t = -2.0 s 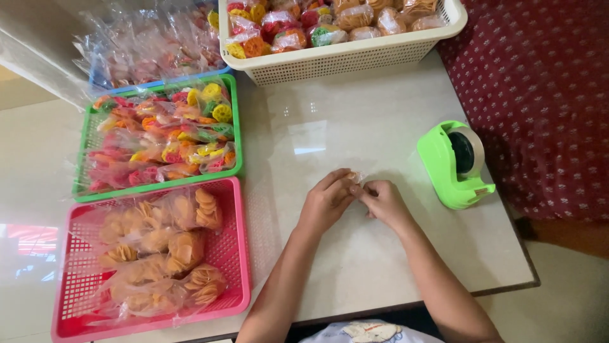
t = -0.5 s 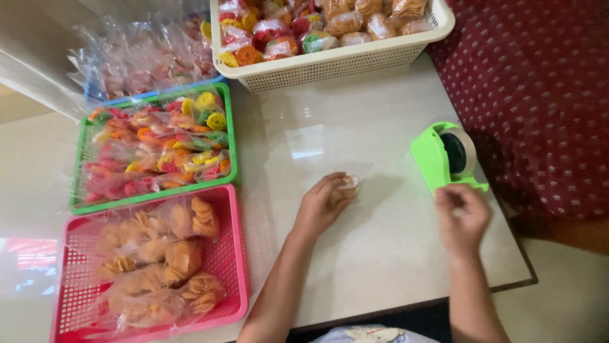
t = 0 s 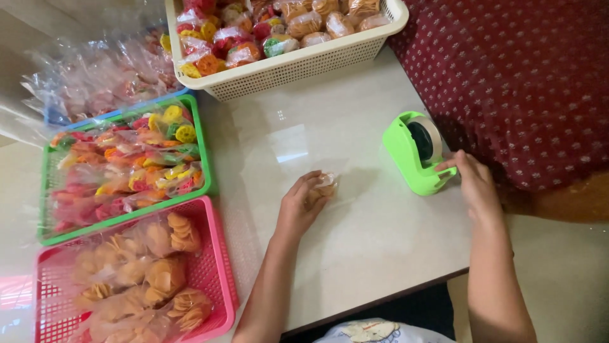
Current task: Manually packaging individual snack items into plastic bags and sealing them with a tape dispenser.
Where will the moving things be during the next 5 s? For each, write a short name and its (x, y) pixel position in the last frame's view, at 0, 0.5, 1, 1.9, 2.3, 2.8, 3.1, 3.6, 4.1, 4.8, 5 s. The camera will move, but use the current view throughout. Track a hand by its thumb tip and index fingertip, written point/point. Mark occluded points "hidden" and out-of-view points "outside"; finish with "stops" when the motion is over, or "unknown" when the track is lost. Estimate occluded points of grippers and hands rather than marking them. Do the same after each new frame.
right hand: (461, 149)/(439, 170) (449, 166)/(447, 176) (448, 181)/(447, 185) (447, 193)/(448, 193) (357, 205)/(355, 202) (329, 190)/(331, 169) (331, 189)/(341, 179) (329, 186)/(347, 188) (325, 184)/(335, 181) (328, 187)/(337, 188) (330, 182)/(341, 188)

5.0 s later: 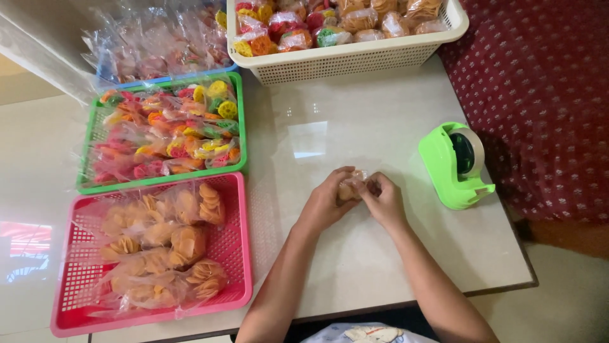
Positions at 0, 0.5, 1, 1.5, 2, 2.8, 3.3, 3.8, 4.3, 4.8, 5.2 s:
clear bag of tan crackers: (349, 187) (351, 186) (375, 183) (368, 173) outside outside outside outside stops
clear bag of tan crackers: (209, 204) (209, 204) (209, 204) (209, 204) (209, 204) (209, 204) (209, 204) (224, 184) (239, 166) (241, 164) (320, 183)
left hand: (359, 206)/(355, 179) (357, 203)/(352, 174) (365, 205)/(371, 178) (368, 180)/(353, 158) (412, 1)/outside (383, 3)/outside outside (344, 14)/(354, 8) (243, 159)/(223, 145) (225, 170)/(229, 154) (322, 195)/(262, 178)
right hand: (358, 182)/(368, 189) (358, 196)/(365, 187) (359, 198)/(370, 170) (367, 179)/(372, 168) (414, 3)/outside outside outside outside (254, 154)/(236, 131) (236, 159)/(244, 155) (315, 154)/(333, 158)

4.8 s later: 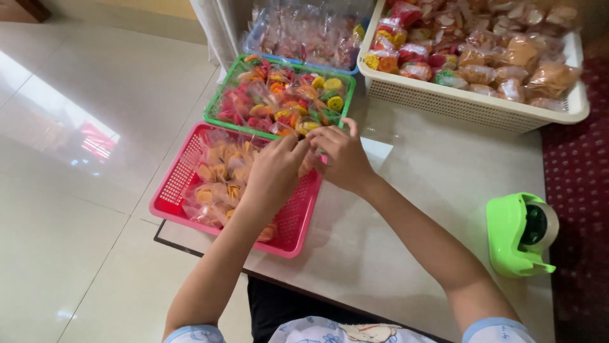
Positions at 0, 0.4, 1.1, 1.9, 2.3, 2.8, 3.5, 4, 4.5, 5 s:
clear bag of tan crackers: (304, 160) (367, 196) (385, 203) (377, 200) (375, 201) (379, 202) (377, 205) stops
left hand: (297, 158)/(305, 147) (375, 200)/(334, 170) (381, 191)/(383, 196) (385, 203)/(388, 187) (378, 179)/(382, 183) (383, 193)/(385, 181) (384, 202)/(385, 188) (380, 194)/(383, 185) (377, 191)/(382, 185) (378, 184)/(386, 180)
right hand: (309, 153)/(316, 152) (376, 168)/(390, 175) (407, 188)/(401, 190) (394, 190)/(390, 191) (388, 191)/(387, 189) (394, 189)/(394, 190) (388, 193)/(391, 192) (394, 189)/(394, 189) (391, 190)/(391, 188) (401, 187)/(399, 178)

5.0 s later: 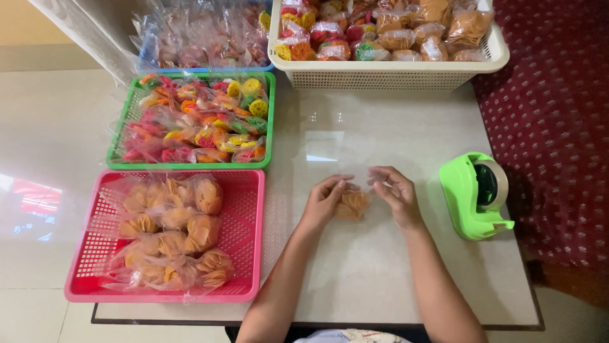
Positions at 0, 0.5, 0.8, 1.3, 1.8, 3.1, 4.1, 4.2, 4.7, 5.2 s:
clear bag of tan crackers: (351, 203) (358, 226) (359, 225) (356, 220) (356, 217) (352, 201) (344, 213) stops
left hand: (348, 182)/(356, 175) (363, 211)/(372, 204) (361, 213)/(367, 200) (356, 206)/(360, 201) (356, 203)/(359, 202) (350, 192)/(350, 183) (337, 184)/(339, 177) (338, 188)/(341, 177) (340, 188)/(340, 183) (334, 179)/(342, 183)
right hand: (373, 181)/(369, 170) (376, 205)/(372, 194) (376, 206)/(367, 201) (384, 201)/(374, 199) (387, 202)/(378, 206) (365, 186)/(376, 181) (349, 194)/(350, 191) (347, 196)/(349, 192) (350, 195)/(353, 191) (352, 195)/(354, 188)

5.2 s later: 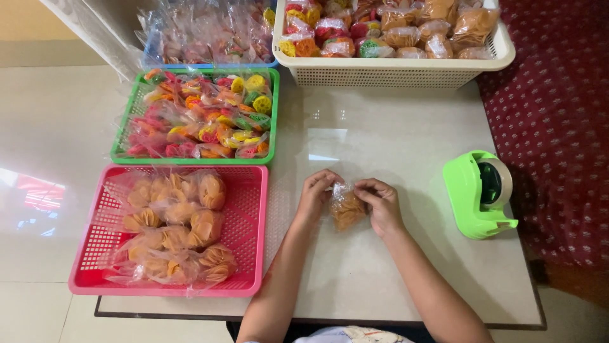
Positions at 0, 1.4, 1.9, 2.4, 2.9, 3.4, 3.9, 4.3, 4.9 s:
clear bag of tan crackers: (346, 208) (351, 207) (348, 206) (350, 205) (348, 202) (351, 201) (353, 196) (355, 195) (360, 186)
left hand: (335, 175)/(344, 179) (353, 193)/(354, 187) (346, 190)/(350, 183) (354, 193)/(353, 182) (356, 194)/(356, 184) (352, 193)/(358, 184) (361, 206)/(361, 184) (361, 204)/(357, 190) (361, 200)/(363, 192)
right hand: (353, 191)/(355, 184) (360, 190)/(358, 188) (360, 190)/(356, 190) (355, 190)/(355, 185) (356, 189)/(353, 190) (357, 190)/(356, 189) (361, 190)/(361, 188) (364, 193)/(363, 190) (362, 182)/(360, 172)

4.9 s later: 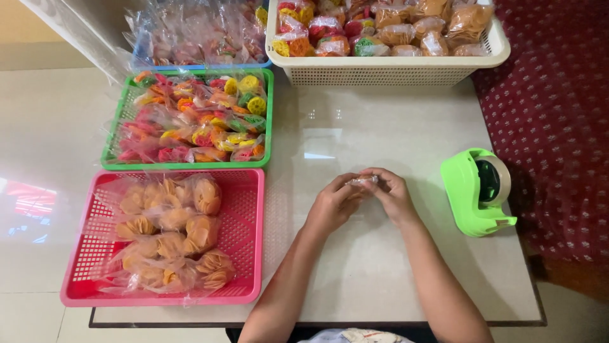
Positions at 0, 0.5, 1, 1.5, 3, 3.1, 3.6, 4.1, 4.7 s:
right hand: (362, 182)/(360, 172) (362, 187)/(361, 172) (361, 189)/(363, 172) (361, 189)/(361, 174) (498, 208)/(496, 217) (499, 207)/(497, 216) (522, 224)/(497, 240) (545, 230)/(498, 241) (508, 233)/(495, 243)

